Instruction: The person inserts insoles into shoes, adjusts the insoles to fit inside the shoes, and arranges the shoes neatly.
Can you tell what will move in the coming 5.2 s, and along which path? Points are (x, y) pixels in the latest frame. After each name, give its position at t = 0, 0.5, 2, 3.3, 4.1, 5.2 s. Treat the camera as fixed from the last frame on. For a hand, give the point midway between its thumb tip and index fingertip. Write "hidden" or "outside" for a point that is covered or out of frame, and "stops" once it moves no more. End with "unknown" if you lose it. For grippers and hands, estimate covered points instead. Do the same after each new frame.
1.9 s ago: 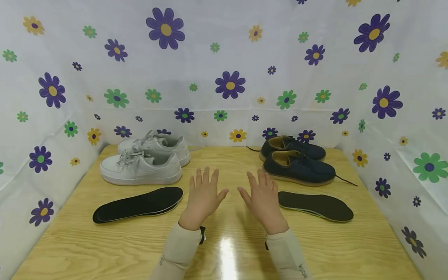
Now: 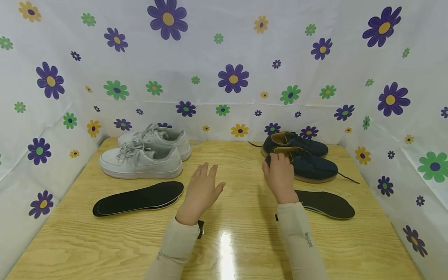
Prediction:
navy lace-up shoe: (302, 165) (303, 165) (301, 166) (298, 167) (293, 169) (283, 171)
right hand: (258, 157) (261, 154) (263, 152) (258, 158) (253, 163) (244, 166)

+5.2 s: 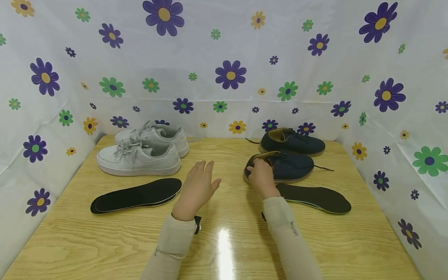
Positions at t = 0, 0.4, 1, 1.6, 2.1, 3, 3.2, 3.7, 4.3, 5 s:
navy lace-up shoe: (280, 167) (277, 168) (272, 170) (266, 172) (263, 173) (262, 175) (261, 176) (262, 178) (261, 181) (263, 184)
right hand: (242, 163) (239, 167) (236, 172) (235, 176) (233, 179) (237, 191) (238, 192) (240, 197) (246, 203) (255, 208)

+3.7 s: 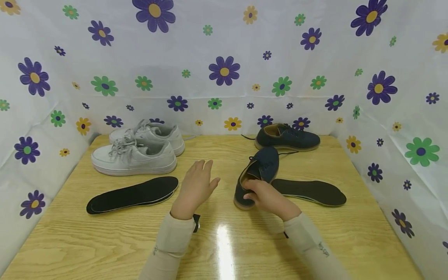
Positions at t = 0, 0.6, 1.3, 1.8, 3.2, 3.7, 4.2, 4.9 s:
right hand: (237, 193) (243, 199) (251, 203) (254, 197) (284, 184) (284, 185) (286, 185) (287, 188)

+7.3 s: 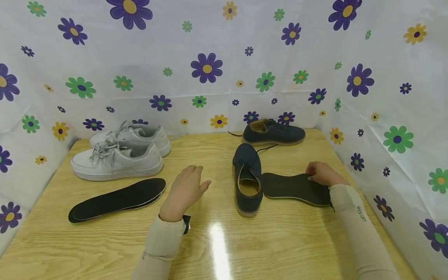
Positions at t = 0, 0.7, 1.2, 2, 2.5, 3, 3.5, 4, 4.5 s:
black insole with green edge: (295, 184) (295, 183) (295, 182) (295, 177) (295, 174) (294, 172) (294, 169) (294, 166) (293, 162)
right hand: (295, 174) (297, 173) (298, 169) (298, 164) (298, 160) (297, 158) (297, 154) (295, 151) (293, 148)

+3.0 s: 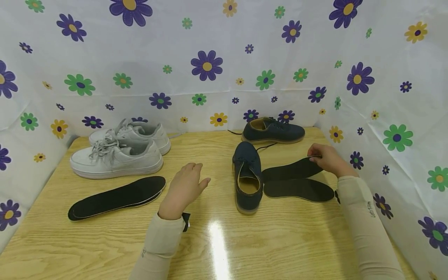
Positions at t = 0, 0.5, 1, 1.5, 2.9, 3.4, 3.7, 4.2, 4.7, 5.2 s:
black insole with green edge: (294, 170) (294, 168) (294, 164) (293, 161) (277, 140) (257, 150) (247, 155) (240, 159) (239, 160) (243, 161)
right hand: (297, 156) (297, 152) (295, 149) (293, 147) (282, 131) (262, 142) (251, 149) (245, 156) (243, 158) (259, 155)

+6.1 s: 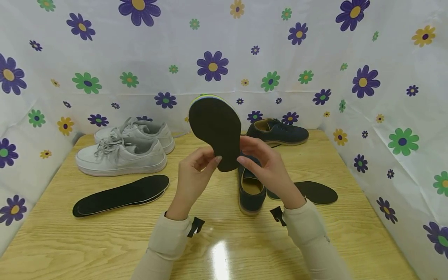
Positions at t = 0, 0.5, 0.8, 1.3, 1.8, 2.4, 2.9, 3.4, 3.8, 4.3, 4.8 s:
black insole with green edge: (219, 133) (219, 133) (222, 129) (231, 136) (232, 152) (239, 164) (242, 164) (242, 163) (242, 163) (244, 165) (267, 153)
left hand: (214, 156) (220, 159) (219, 157) (195, 144) (201, 147) (211, 158) (215, 161) (218, 160) (220, 162) (223, 163) (225, 156)
right hand: (231, 149) (227, 151) (229, 152) (240, 151) (244, 160) (247, 167) (248, 162) (234, 159) (231, 161) (234, 162) (257, 153)

